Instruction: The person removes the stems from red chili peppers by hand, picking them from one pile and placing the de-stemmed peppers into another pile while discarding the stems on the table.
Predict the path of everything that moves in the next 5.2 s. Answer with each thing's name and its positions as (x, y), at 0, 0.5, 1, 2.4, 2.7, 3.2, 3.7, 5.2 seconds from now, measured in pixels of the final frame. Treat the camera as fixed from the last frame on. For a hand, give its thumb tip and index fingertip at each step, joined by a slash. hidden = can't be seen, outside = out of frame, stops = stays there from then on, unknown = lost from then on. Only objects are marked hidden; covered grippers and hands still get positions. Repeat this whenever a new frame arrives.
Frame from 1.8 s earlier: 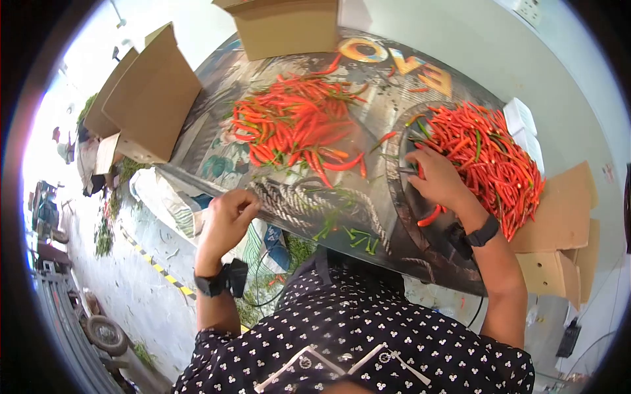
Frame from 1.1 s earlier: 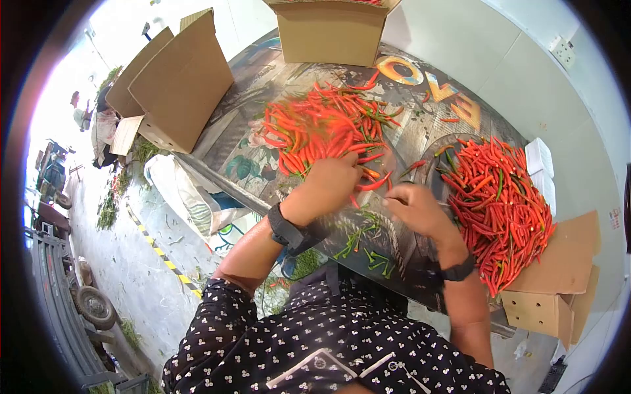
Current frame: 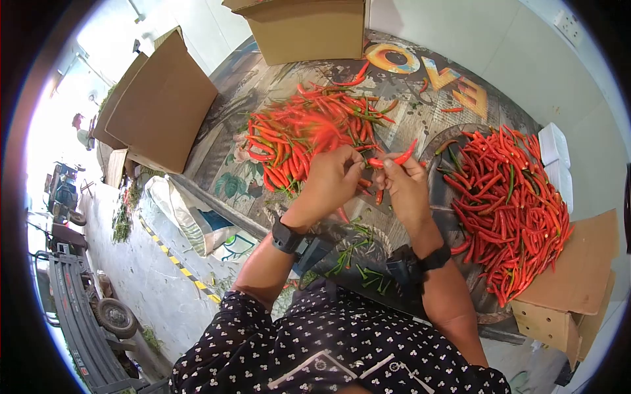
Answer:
bunch of red chili peppers: (396, 160) (411, 160) (418, 163) (414, 161) (423, 162) (427, 165) stops
left hand: (356, 163)/(354, 165) (375, 134)/(372, 128) (372, 100)/(365, 95) (395, 154)/(400, 152) (394, 158)/(394, 155) (396, 161)/(394, 162) (390, 194)/(391, 199) (378, 168)/(389, 161)
right hand: (386, 162)/(384, 159) (409, 156)/(406, 153) (410, 152)/(407, 158) (408, 151)/(400, 154) (415, 151)/(408, 157) (418, 151)/(411, 161) (429, 153)/(418, 159) (425, 154)/(417, 154)

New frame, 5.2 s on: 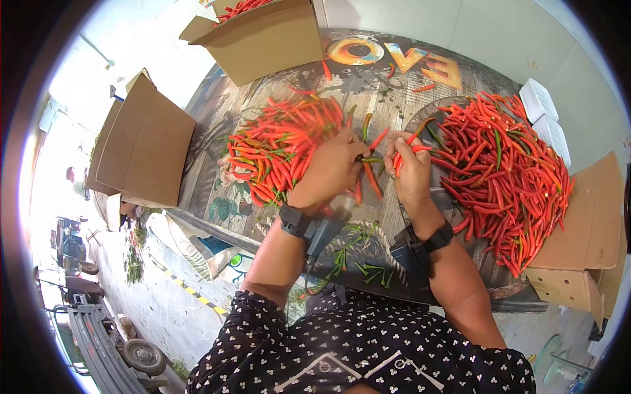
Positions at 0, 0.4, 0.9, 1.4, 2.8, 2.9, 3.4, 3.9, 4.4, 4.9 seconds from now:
bunch of red chili peppers: (408, 153) (426, 152) (414, 147) (414, 148) (423, 145) (421, 150) (408, 155) (401, 156) (410, 148) (405, 147)
orange-red chili pepper: (372, 177) (382, 156) hidden hidden hidden hidden hidden hidden hidden hidden
left hand: (356, 163)/(365, 153) (358, 154)/(357, 144) (369, 148)/(365, 137) (369, 153)/(370, 150) (351, 163)/(349, 183) (364, 169)/(363, 180) (369, 164)/(374, 159) (372, 161)/(374, 151) (373, 154)/(374, 152) (366, 151)/(361, 151)
right hand: (400, 138)/(392, 140) (419, 137)/(413, 136) (403, 136)/(396, 139) (401, 137)/(395, 141) (428, 129)/(419, 138) (428, 132)/(421, 144) (403, 164)/(401, 155) (387, 156)/(390, 149) (397, 138)/(400, 142) (388, 139)/(391, 145)

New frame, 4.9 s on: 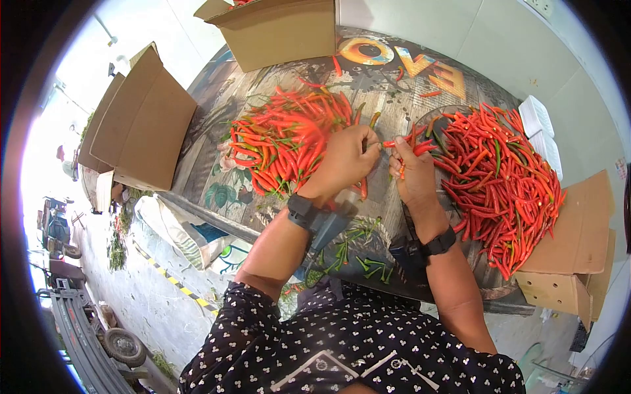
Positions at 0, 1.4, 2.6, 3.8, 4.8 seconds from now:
bunch of red chili peppers: (414, 148) (395, 146) hidden hidden hidden
bunch of red and orange chili peppers: hidden hidden (345, 177) (377, 153) (389, 154)
left hand: (377, 148)/(372, 147) (342, 107)/(343, 106) (317, 203)/(333, 188) (352, 175)/(352, 178) (353, 183)/(357, 174)
right hand: (398, 138)/(400, 144) (384, 153)/(385, 152) (356, 181)/(356, 171) (368, 158)/(367, 157) (393, 144)/(388, 153)

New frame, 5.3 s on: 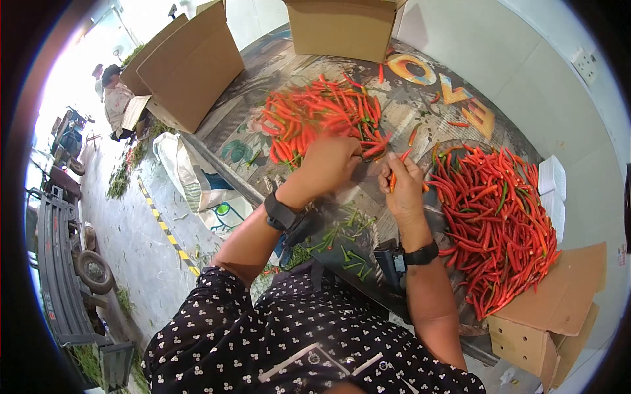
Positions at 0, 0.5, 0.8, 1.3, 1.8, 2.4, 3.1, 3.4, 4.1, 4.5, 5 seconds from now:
bunch of red and orange chili peppers: (397, 170) (393, 168) (392, 159) (389, 169) (390, 173) (387, 171) (393, 166) (409, 166) (406, 170) (398, 169) (392, 171)
red chili pepper: hidden hidden hidden hidden hidden (369, 164) (366, 165) (399, 160) hidden hidden hidden
red chili pepper: hidden hidden hidden hidden hidden hidden (357, 162) (357, 162) (357, 162) (368, 163) (377, 175)
left hand: (356, 161)/(356, 155) (358, 170)/(354, 168) (351, 171)/(346, 172) (342, 185)/(340, 181) (336, 155)/(337, 148) (356, 172)/(351, 172) (347, 170)/(340, 177) (346, 185)/(341, 184) (355, 178)/(355, 166) (358, 159)/(353, 148) (371, 167)/(370, 163)
right hand: (393, 153)/(391, 162) (383, 155)/(382, 160) (378, 157)/(378, 159) (395, 157)/(387, 161) (392, 156)/(386, 161) (382, 157)/(376, 159) (370, 163)/(370, 161) (417, 151)/(410, 161) (410, 152)/(404, 161) (390, 155)/(385, 163) (382, 157)/(381, 160)

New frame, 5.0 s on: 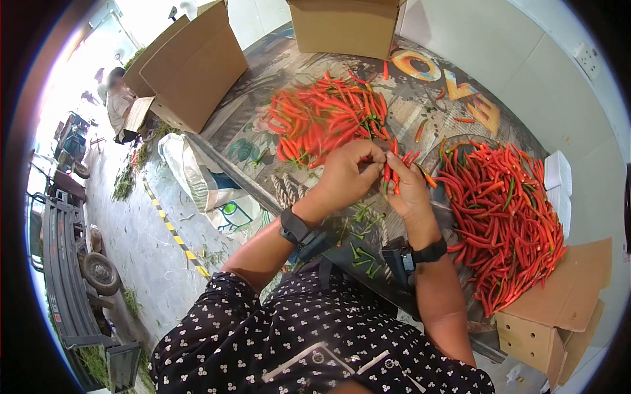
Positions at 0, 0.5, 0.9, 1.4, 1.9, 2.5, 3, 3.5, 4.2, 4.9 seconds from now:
long red chili pepper: hidden hidden hidden hidden hidden (369, 160) (377, 162) (395, 161) hidden hidden
curved red chili pepper: hidden hidden hidden (367, 159) (367, 159) (367, 159) (367, 159) (367, 159) (380, 159) (389, 159)
left hand: (379, 164)/(378, 160) (377, 176)/(371, 175) (376, 177)/(372, 176) (366, 218)/(368, 212) (324, 158)/(315, 154) (346, 180)/(341, 177) (358, 180)/(351, 181) (362, 215)/(362, 210) (355, 168)/(356, 158) (368, 170)/(372, 161)
right hand: (390, 154)/(388, 157) (403, 149)/(401, 149) (401, 148)/(392, 153) (408, 149)/(404, 158) (402, 152)/(396, 159) (381, 160)/(378, 161) (385, 157)/(382, 158) (404, 154)/(399, 156) (404, 150)/(398, 157) (392, 154)/(393, 157)

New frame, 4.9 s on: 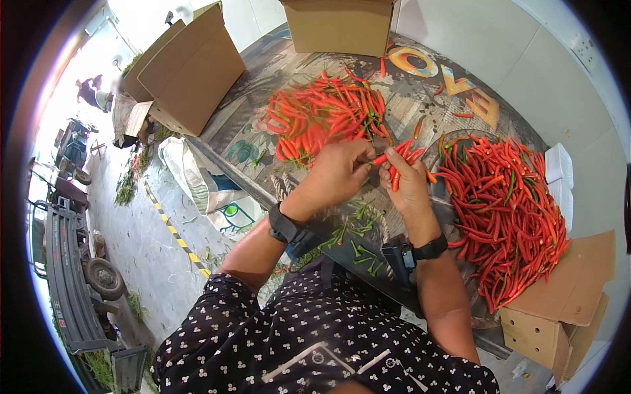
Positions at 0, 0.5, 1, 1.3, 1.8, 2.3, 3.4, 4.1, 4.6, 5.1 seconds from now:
bunch of red and orange chili peppers: (402, 164) (409, 161) (410, 161) (410, 161) (411, 161) (406, 164) (425, 153) stops
pile of red chilies with green stems: (326, 115) (326, 115) (326, 115) (330, 112) (350, 106) (344, 102) stops
left hand: (366, 168)/(370, 159) (359, 178)/(359, 169) (312, 184)/(311, 149) (318, 163)/(321, 118) (331, 131)/(334, 97) (331, 152)/(333, 143) (391, 144)/(389, 144) (395, 144)/(393, 144) (399, 140)/(397, 141) (396, 147)/(397, 146)
right hand: (390, 150)/(392, 153) (404, 145)/(404, 152) (406, 146)/(401, 153) (407, 146)/(402, 152) (410, 146)/(403, 153) (409, 147)/(400, 154) (417, 144)/(416, 142) (420, 144)/(417, 140) stops

